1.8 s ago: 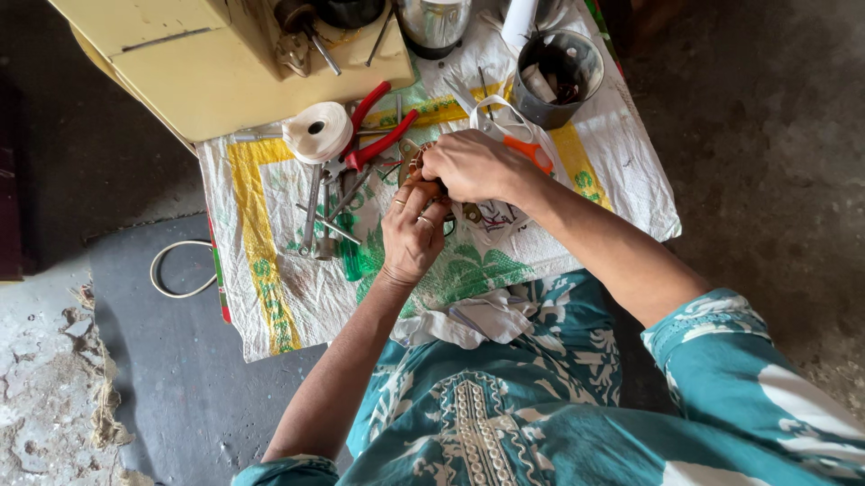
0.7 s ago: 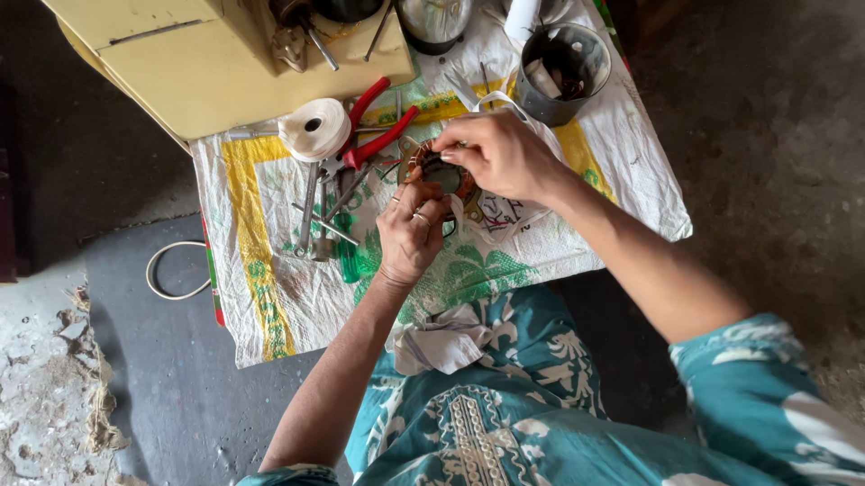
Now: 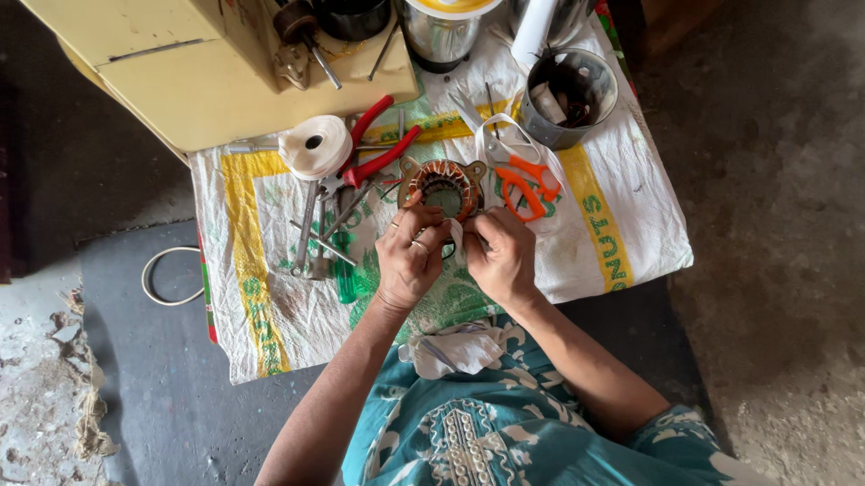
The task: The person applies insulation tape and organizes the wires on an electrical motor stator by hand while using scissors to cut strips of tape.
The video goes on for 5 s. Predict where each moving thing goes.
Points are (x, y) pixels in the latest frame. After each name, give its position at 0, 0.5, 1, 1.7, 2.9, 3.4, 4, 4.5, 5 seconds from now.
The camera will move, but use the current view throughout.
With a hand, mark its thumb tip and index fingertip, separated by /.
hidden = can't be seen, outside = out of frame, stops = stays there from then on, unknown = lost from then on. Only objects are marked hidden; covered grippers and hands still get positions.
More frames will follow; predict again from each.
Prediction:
strip of white insulation tape: (457, 232) (478, 135) (480, 137) (484, 125) (465, 169) (464, 186) (506, 174) (516, 166) (490, 226)
right hand: (473, 233)/(472, 233) (478, 221)/(448, 203) (461, 209)/(444, 199) (457, 198)/(445, 197) (511, 144)/(501, 139) (503, 197)/(510, 201) (550, 93)/(564, 105) (518, 106)/(509, 89) (553, 215)/(555, 194)

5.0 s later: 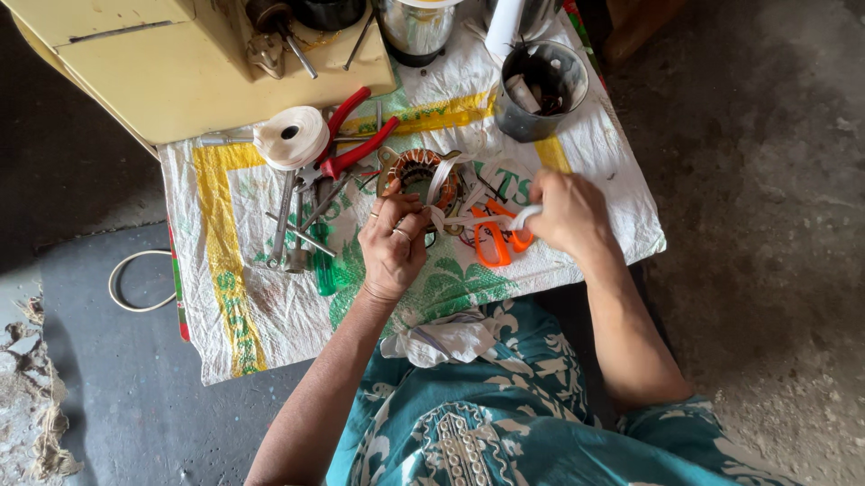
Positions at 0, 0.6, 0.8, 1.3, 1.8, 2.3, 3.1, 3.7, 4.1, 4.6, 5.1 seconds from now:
strip of white insulation tape: (473, 219) (454, 139) (464, 149) (458, 152) (450, 149) (454, 147) (457, 148) (453, 150) (449, 170) (450, 213) (445, 223)
orange-handled scissors: (480, 203) (480, 203) (480, 203) (471, 214) (531, 219) (557, 211) (522, 183) stops
thin black rod: (491, 189) (491, 189) (491, 189) (491, 189) (491, 189) (491, 189) (484, 168) (540, 153) (528, 155) stops
right hand: (534, 209)/(534, 189) (473, 73)/(473, 72) (462, 108)/(440, 62) (488, 229)/(495, 198) (538, 243)/(516, 191) (558, 229)/(554, 183) (503, 180)/(513, 164) (558, 177)/(556, 163) (453, 244)/(454, 223) (478, 224)/(481, 232) (444, 262)/(461, 248)

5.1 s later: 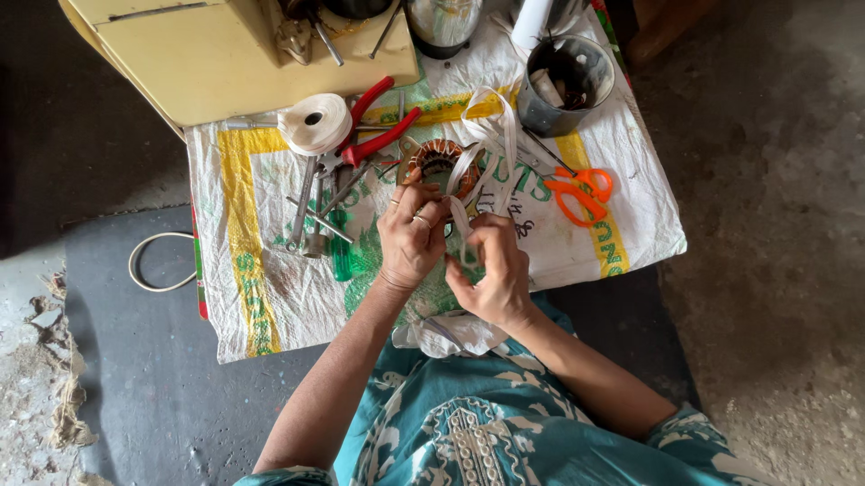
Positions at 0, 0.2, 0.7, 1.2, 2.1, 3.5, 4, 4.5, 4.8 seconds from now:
strip of white insulation tape: (461, 216) (456, 212) (460, 210) (453, 218) (447, 226) (431, 172) (441, 150) (444, 176) (449, 147)
right hand: (458, 256)/(476, 242) (486, 213)/(481, 210) (470, 227)/(478, 229) (442, 258)/(464, 252) (467, 266)/(472, 249) (409, 117)/(420, 118) (444, 101)/(414, 99) (452, 146)/(448, 108) (437, 68)/(459, 61)

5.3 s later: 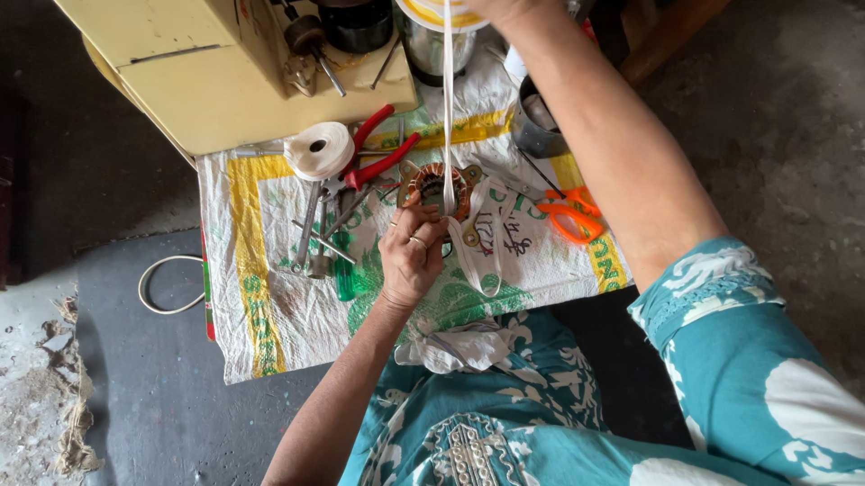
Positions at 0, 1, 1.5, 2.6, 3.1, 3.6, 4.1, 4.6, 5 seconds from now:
strip of white insulation tape: (449, 142) (457, 192) (457, 195) (466, 235) (464, 233) (464, 233) (461, 186) stops
right hand: (382, 41)/(394, 30) (466, 237)/(473, 229) (478, 211)/(476, 198) (448, 202)/(453, 197) (461, 192)/(461, 196) (455, 192)/(460, 197) (451, 138)/(466, 124) (461, 253)/(469, 245) (449, 248)/(460, 240)

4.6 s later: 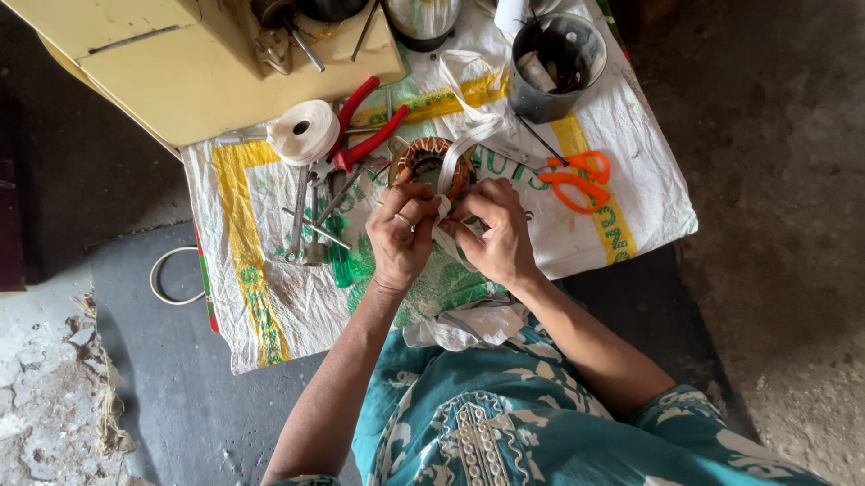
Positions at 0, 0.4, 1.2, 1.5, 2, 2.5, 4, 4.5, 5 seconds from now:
strip of white insulation tape: (450, 165) (448, 162) (441, 222) (449, 169) (445, 166) (445, 167) (438, 175) (440, 167) (446, 169)
right hand: (454, 229)/(461, 220) (441, 225)/(451, 216) (453, 232)/(462, 248) (473, 208)/(482, 223) (444, 217)/(456, 218) (456, 218)/(457, 217) (448, 153)/(440, 151) (446, 216)/(461, 210) (464, 216)/(469, 220)

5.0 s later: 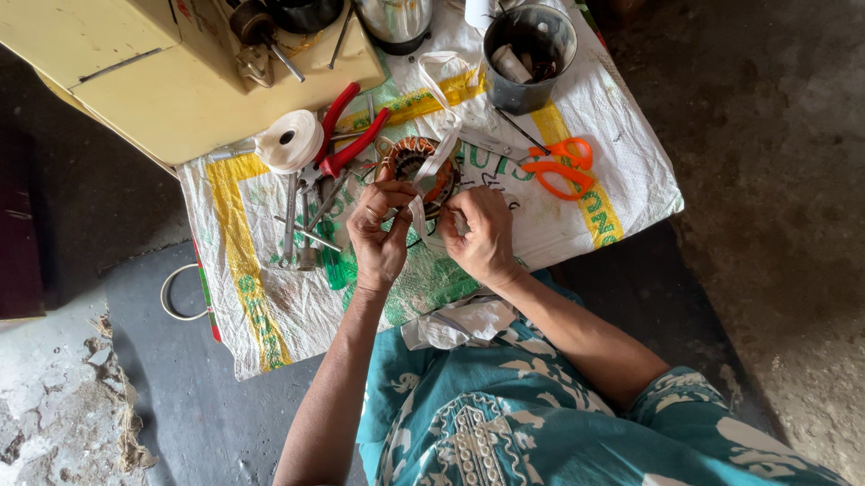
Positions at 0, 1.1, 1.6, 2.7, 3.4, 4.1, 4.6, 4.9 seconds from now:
strip of white insulation tape: (430, 169) (438, 168) (419, 217) (425, 168) (439, 161) (437, 164) (435, 168) (443, 221)
right hand: (452, 214)/(456, 218) (443, 207)/(453, 209) (435, 160)/(432, 174) (428, 220)/(444, 214) (454, 210)/(461, 217) (446, 212)/(448, 214) (454, 228)/(460, 230) (450, 181)/(429, 171)

